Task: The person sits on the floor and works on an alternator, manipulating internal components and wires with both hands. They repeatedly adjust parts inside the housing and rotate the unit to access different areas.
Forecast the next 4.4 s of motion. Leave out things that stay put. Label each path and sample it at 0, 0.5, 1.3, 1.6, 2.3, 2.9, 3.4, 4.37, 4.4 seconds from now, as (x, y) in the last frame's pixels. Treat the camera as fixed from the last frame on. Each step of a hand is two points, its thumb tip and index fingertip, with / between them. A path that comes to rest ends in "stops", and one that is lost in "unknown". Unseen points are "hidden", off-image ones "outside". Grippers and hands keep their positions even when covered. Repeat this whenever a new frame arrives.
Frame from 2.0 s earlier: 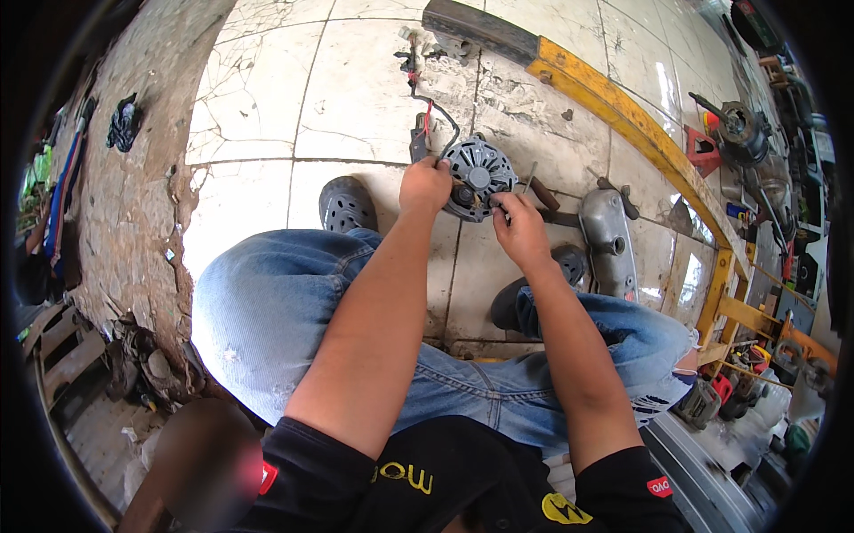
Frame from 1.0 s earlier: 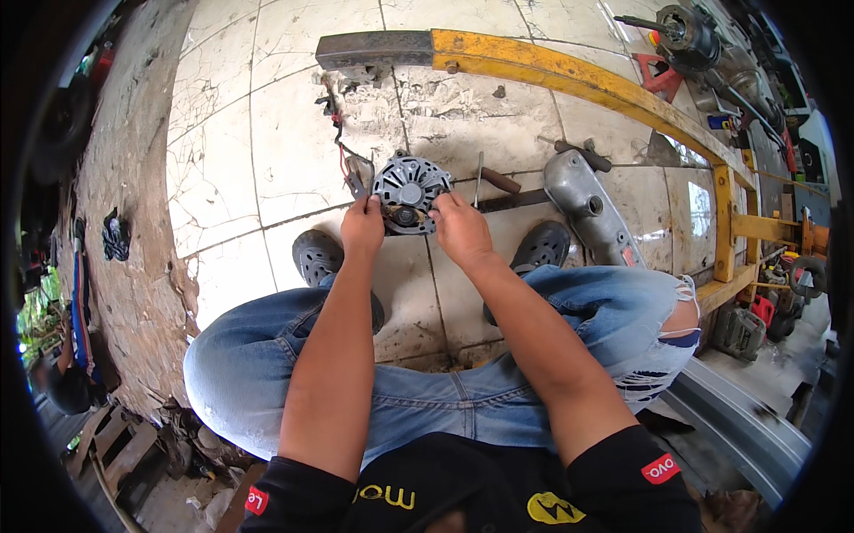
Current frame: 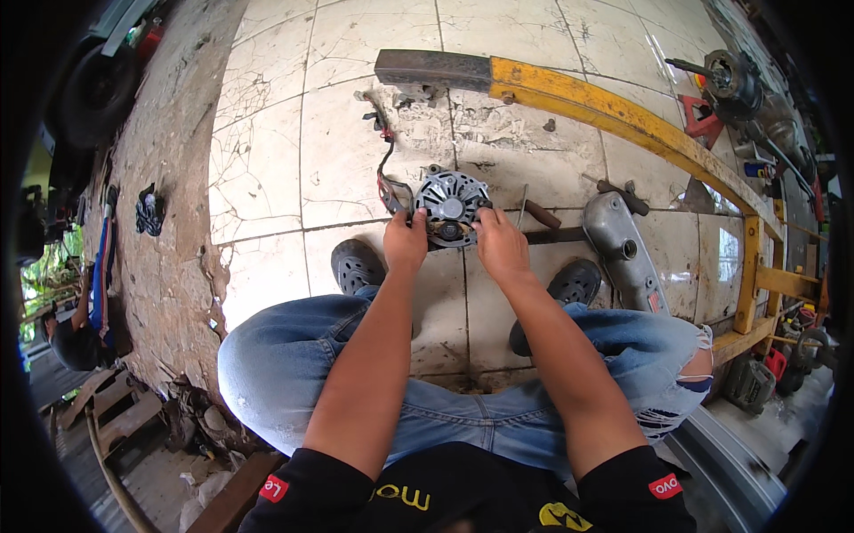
left hand: (422, 208)/(407, 216) (413, 201)/(401, 212) (421, 201)/(405, 206) (428, 202)/(412, 207) (426, 208)/(409, 212) (429, 205)/(412, 213) (434, 206)/(418, 211) (438, 204)/(425, 211) (438, 204)/(425, 211)
right hand: (476, 226)/(481, 216) (468, 224)/(479, 217) (475, 224)/(483, 218) (493, 225)/(487, 214) (488, 230)/(489, 222) (491, 229)/(488, 220) (495, 227)/(493, 216) (502, 223)/(493, 212) (502, 222)/(493, 212)

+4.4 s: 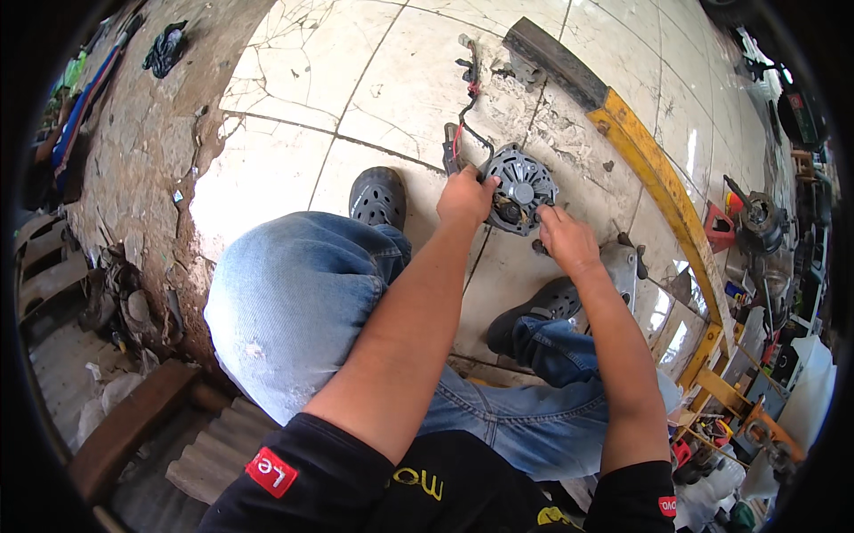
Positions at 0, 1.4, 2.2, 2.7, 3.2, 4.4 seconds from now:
silver alternator with wire harness: (518, 189) (520, 191) (521, 190) (522, 191) (520, 191) (499, 186)
left hand: (494, 179)/(473, 178) (495, 180)/(477, 179) (494, 180)/(476, 177) (496, 180)/(477, 179) (495, 179)/(477, 178) (474, 167)/(445, 162)
right hand: (544, 227)/(542, 214) (543, 229)/(540, 209) (544, 229)/(540, 209) (544, 229)/(541, 209) (542, 229)/(539, 209) (527, 219)/(525, 215)

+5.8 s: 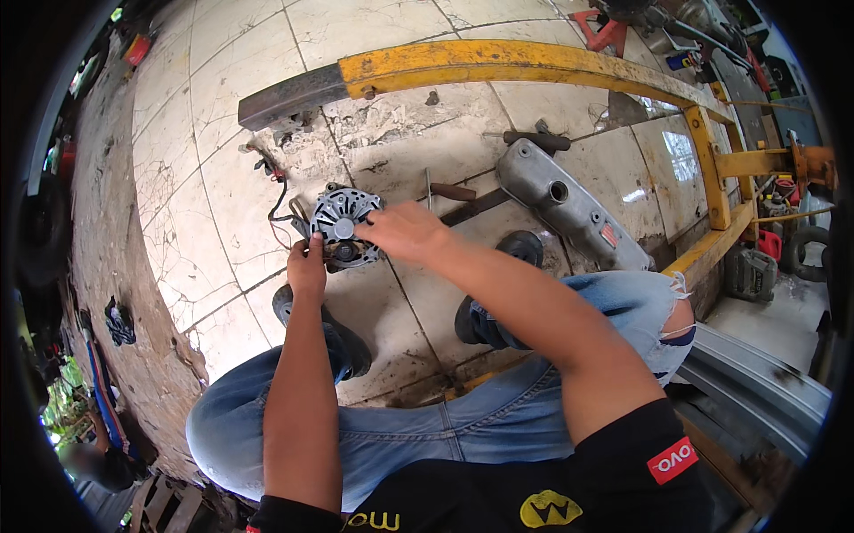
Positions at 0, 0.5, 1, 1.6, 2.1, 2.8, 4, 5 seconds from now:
silver alternator with wire harness: (344, 228) (353, 231) (352, 243) (352, 241) (355, 237) (364, 227) (386, 181) (382, 183)
grey metal valve cover: (566, 203) (533, 177) (570, 150) (576, 136) (563, 156) stops
dark-handled metal scraper: hidden hidden (545, 189) (545, 189) (544, 181) (459, 155) (452, 145) (452, 145)
left hand: (316, 232)/(310, 242) (321, 242)/(317, 253) (315, 249)/(317, 257) (317, 247)/(319, 256) (321, 246)/(324, 258) (332, 237)/(328, 252) (360, 191)/(353, 203) (355, 193)/(347, 207)
right hand: (381, 232)/(371, 228) (548, 205)/(544, 143) (583, 185)/(605, 136) (591, 162)/(613, 128) (535, 195)/(550, 182) (473, 189)/(471, 170) (424, 199)/(416, 186) (419, 200)/(412, 188)

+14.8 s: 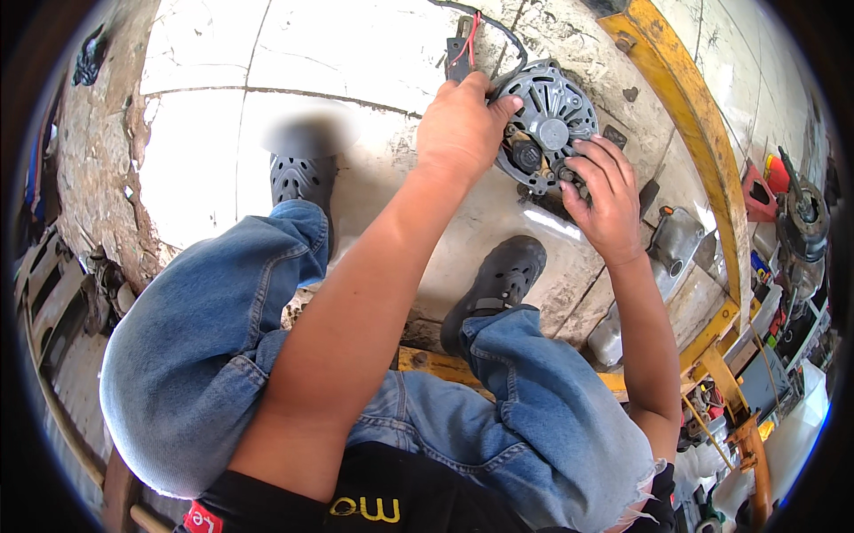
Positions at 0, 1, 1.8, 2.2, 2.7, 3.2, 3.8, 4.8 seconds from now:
left hand: (516, 101)/(480, 96) (513, 101)/(476, 96) (511, 101)/(475, 99) (509, 99)/(475, 98) (506, 103)/(474, 98) (504, 103)/(471, 100) (502, 102)/(466, 100) (498, 103)/(462, 99)

